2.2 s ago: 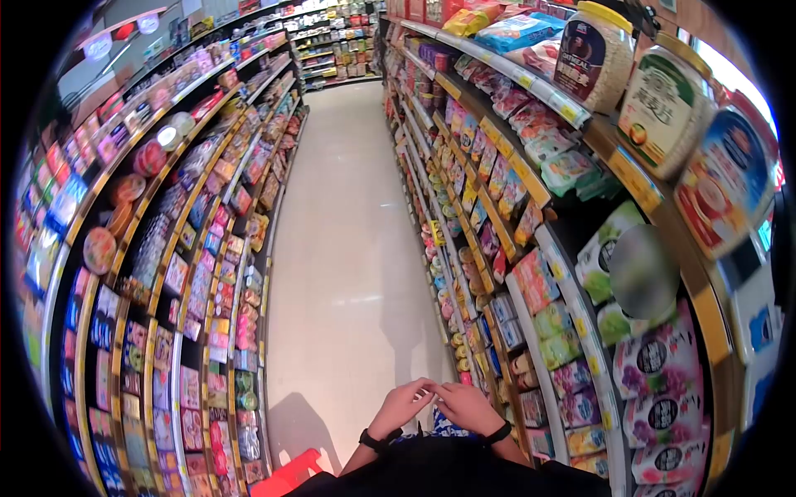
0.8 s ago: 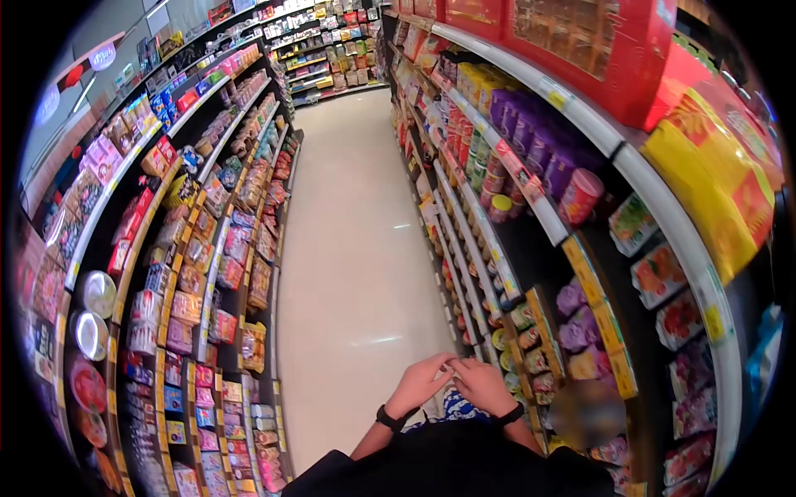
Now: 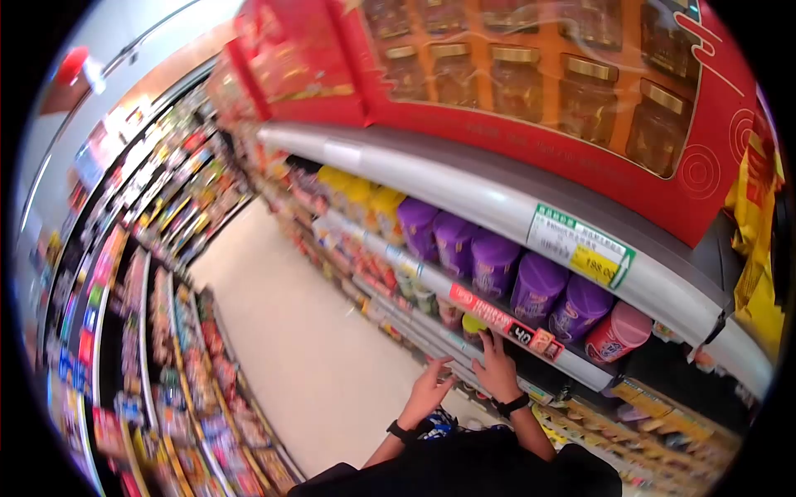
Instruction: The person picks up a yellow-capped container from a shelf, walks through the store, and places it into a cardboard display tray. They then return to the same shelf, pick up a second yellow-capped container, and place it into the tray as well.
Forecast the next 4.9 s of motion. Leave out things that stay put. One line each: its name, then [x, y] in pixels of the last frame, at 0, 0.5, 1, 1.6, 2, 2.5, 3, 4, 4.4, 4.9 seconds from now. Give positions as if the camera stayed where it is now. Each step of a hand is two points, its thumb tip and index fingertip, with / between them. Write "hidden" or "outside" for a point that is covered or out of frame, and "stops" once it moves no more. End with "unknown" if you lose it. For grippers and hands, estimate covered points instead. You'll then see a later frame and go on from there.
yellow-capped container: [473, 327] [465, 362] [455, 403] outside outside hidden hidden hidden hidden hidden
left hand: [455, 377]/[450, 360] [443, 363]/[461, 353] [444, 393]/[477, 393] outside outside unknown
right hand: [474, 363]/[483, 330] [462, 339]/[480, 327] [437, 409]/[462, 404] outside outside unknown

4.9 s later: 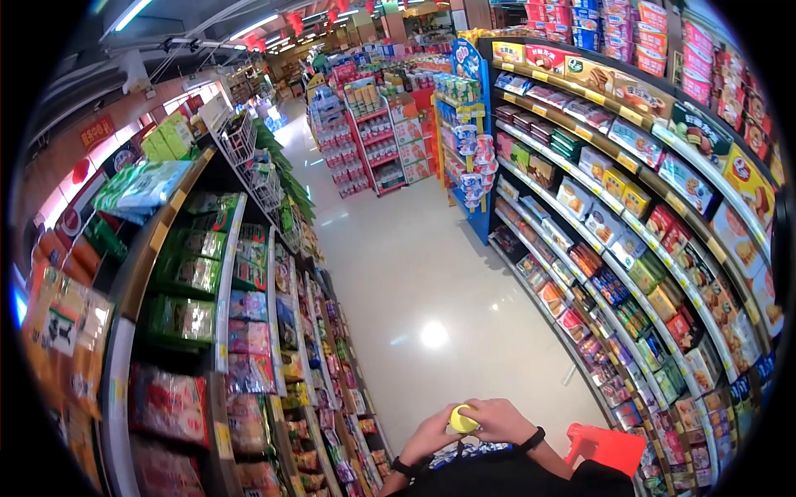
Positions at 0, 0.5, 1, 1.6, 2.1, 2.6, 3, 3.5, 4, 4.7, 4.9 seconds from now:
yellow-capped container: [464, 420] [454, 281] [428, 209] [397, 158] [382, 123] [377, 107] [369, 97] [359, 83] stops
left hand: [466, 435]/[463, 407] [457, 294]/[451, 278] [429, 220]/[427, 213] [397, 164]/[397, 161] [384, 126]/[383, 124] [378, 112]/[378, 108] [369, 102]/[366, 98] [364, 92]/[357, 90] stops
right hand: [470, 430]/[463, 414] [460, 285]/[454, 271] [429, 207]/[426, 201] [398, 156]/[396, 151] [385, 122]/[383, 119] [380, 105]/[376, 102] [372, 97]/[369, 92] [361, 86]/[359, 81] stops

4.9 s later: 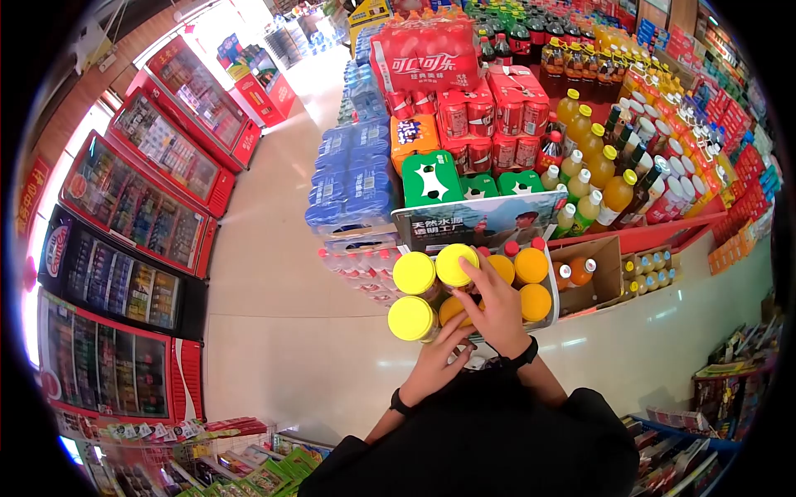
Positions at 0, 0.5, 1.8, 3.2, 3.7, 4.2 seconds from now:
left hand: [469, 351]/[477, 329] [469, 342]/[474, 329] outside outside unknown
right hand: [457, 294]/[462, 259] [459, 291]/[461, 258] outside unknown

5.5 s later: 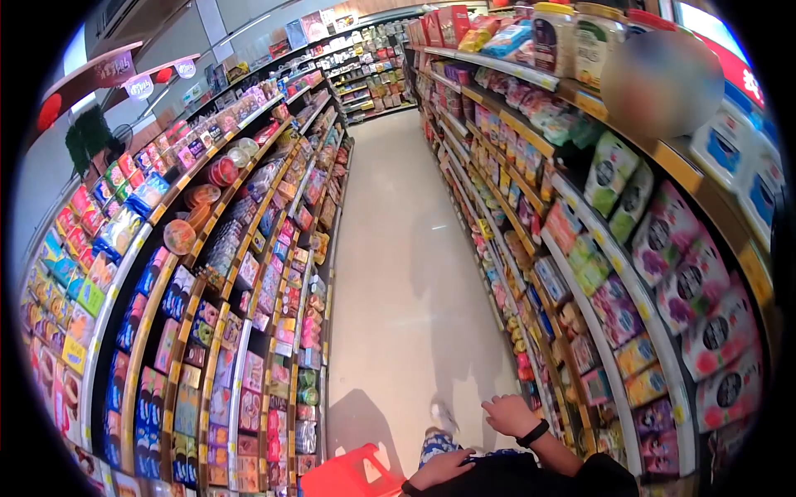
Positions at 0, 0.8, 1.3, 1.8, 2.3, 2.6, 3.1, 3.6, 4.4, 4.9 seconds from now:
yellow-capped container: hidden hidden hidden hidden hidden hidden hidden [448, 94] [424, 123] [409, 152]
left hand: [473, 464]/[473, 452] [423, 253]/[426, 253] [419, 189]/[422, 189] [404, 147]/[406, 149] [426, 119]/[430, 120] [440, 102]/[444, 99] [445, 100]/[449, 97] [444, 102]/[450, 100] [431, 126]/[430, 129] [409, 154]/[413, 162]
right hand: [488, 418]/[487, 409] [430, 262]/[431, 260] [431, 188]/[433, 186] [410, 154]/[412, 154] [435, 120]/[437, 117] [448, 104]/[456, 99] [450, 98]/[454, 98] [448, 96]/[453, 93] [418, 119]/[422, 118] [404, 149]/[407, 150]

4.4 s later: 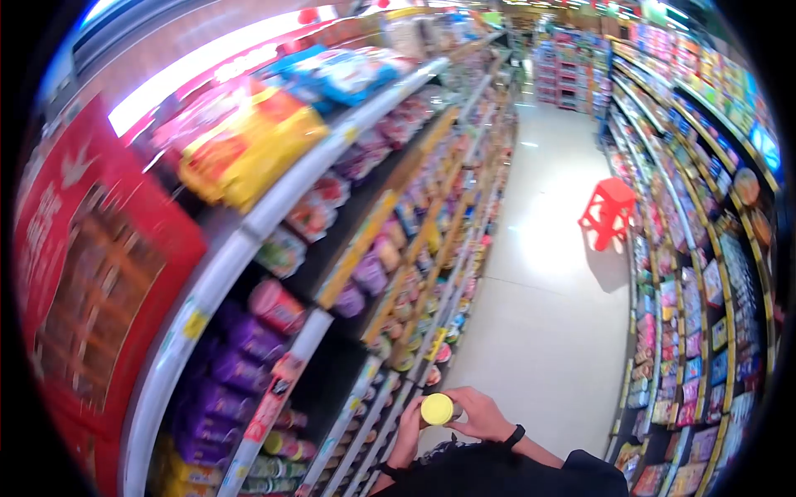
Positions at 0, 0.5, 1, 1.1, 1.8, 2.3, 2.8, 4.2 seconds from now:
yellow-capped container: [438, 410] [527, 331] [550, 238] [554, 229] [554, 157] [548, 130] [558, 106] [575, 77]
left hand: [421, 406]/[430, 400] [529, 328]/[525, 326] [551, 235]/[549, 242] [556, 227]/[554, 235] [555, 155]/[552, 163] [550, 129]/[548, 137] [560, 104]/[557, 109] [578, 78]/[575, 79]
right hand: [444, 425]/[443, 395] [534, 340]/[536, 314] [550, 243]/[557, 227] [555, 233]/[562, 219] [558, 158]/[556, 151] [549, 128]/[552, 125] [559, 107]/[561, 103] [578, 77]/[577, 75]

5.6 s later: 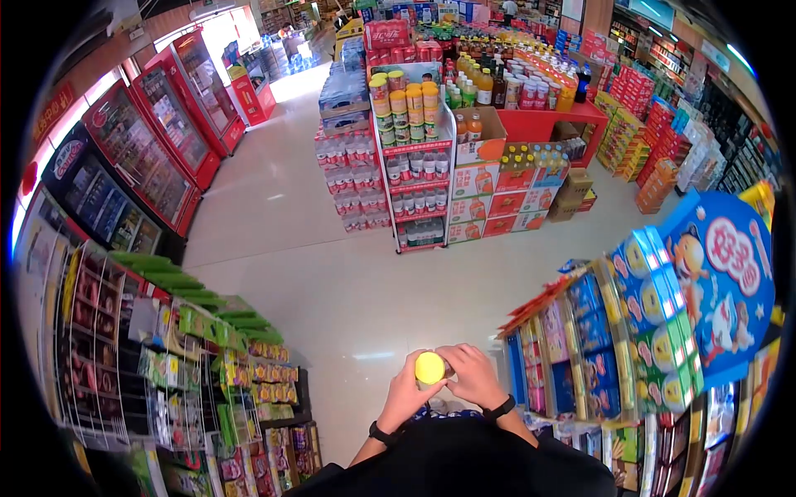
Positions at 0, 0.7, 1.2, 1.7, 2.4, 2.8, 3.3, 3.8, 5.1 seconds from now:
yellow-capped container: [432, 368] [404, 178] [412, 120] [404, 89] [395, 85] [396, 88] [395, 89] [395, 89] hidden
left hand: [448, 380]/[428, 351] [407, 195]/[398, 176] [409, 132]/[403, 118] [401, 107]/[395, 93] [393, 113]/[395, 99] [393, 115]/[397, 104] [406, 127]/[407, 120] [414, 148]/[412, 144] [315, 436]/[304, 442]
right hand: [446, 380]/[438, 352] [411, 195]/[413, 170] [413, 131]/[417, 114] [403, 96]/[408, 81] [395, 93]/[404, 80] [401, 95]/[404, 85] [419, 109]/[415, 104] [412, 132]/[408, 131] [315, 431]/[313, 441]

